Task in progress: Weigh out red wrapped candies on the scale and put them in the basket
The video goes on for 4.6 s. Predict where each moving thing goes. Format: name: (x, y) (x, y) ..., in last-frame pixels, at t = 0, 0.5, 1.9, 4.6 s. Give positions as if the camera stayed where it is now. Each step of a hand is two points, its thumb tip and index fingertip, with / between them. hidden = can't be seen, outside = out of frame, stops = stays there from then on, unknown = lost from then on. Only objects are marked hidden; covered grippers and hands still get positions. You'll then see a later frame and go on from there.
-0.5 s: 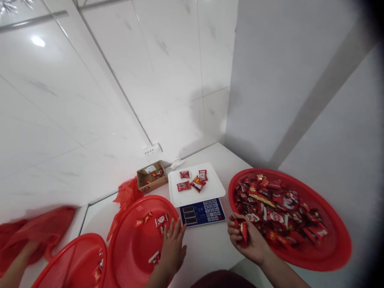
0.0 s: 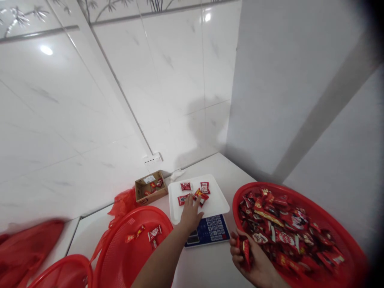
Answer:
small orange-red candy: (246, 250) (253, 262) (198, 202) hidden
left hand: (201, 214)/(200, 197) (239, 216)/(233, 193) (187, 202)/(185, 201) (191, 247)/(188, 243)
right hand: (234, 232)/(233, 235) (242, 244)/(243, 247) (205, 209)/(208, 204) (188, 206)/(184, 195)

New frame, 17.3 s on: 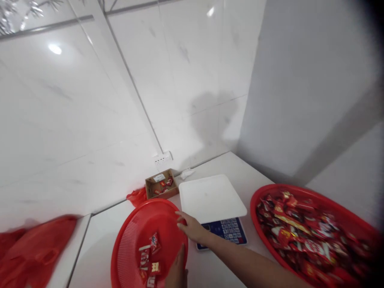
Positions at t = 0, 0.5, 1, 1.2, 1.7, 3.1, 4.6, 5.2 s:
left hand: (184, 276)/(183, 246) (195, 253)/(192, 236) (208, 264)/(211, 247) (213, 265)/(215, 247) (240, 273)/(233, 252) (180, 256)/(174, 236) (237, 262)/(231, 243) (234, 238)/(233, 234)
right hand: (179, 225)/(174, 213) (292, 227)/(299, 211) (305, 252)/(293, 224) (305, 245)/(290, 224) (308, 235)/(297, 226) (292, 263)/(290, 247) unknown

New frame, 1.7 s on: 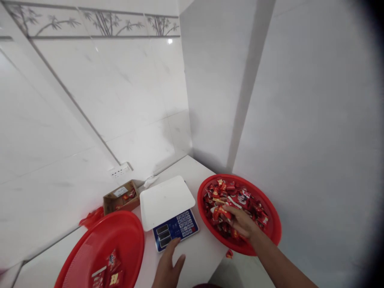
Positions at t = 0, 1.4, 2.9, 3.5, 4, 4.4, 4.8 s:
handful of red candies: hidden hidden hidden (170, 232) (155, 220) (146, 218) (148, 228)
red wrapped candy: hidden hidden hidden hidden (166, 213) (163, 211) (171, 202)
left hand: (182, 255)/(180, 240) (138, 265)/(134, 247) (180, 246)/(179, 233) (174, 226)/(177, 224) (158, 214)/(159, 214) (143, 215)/(142, 214) (145, 223)/(145, 223)
right hand: (221, 207)/(218, 203) (226, 234)/(226, 223) unknown

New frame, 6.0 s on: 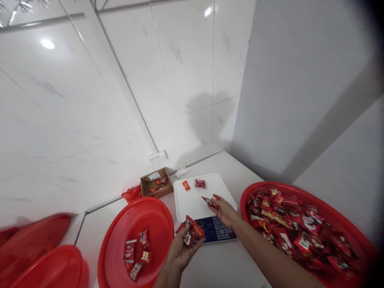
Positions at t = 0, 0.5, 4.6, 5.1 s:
right hand: (211, 198)/(214, 195) (209, 197)/(211, 193) (228, 207)/(227, 206) unknown

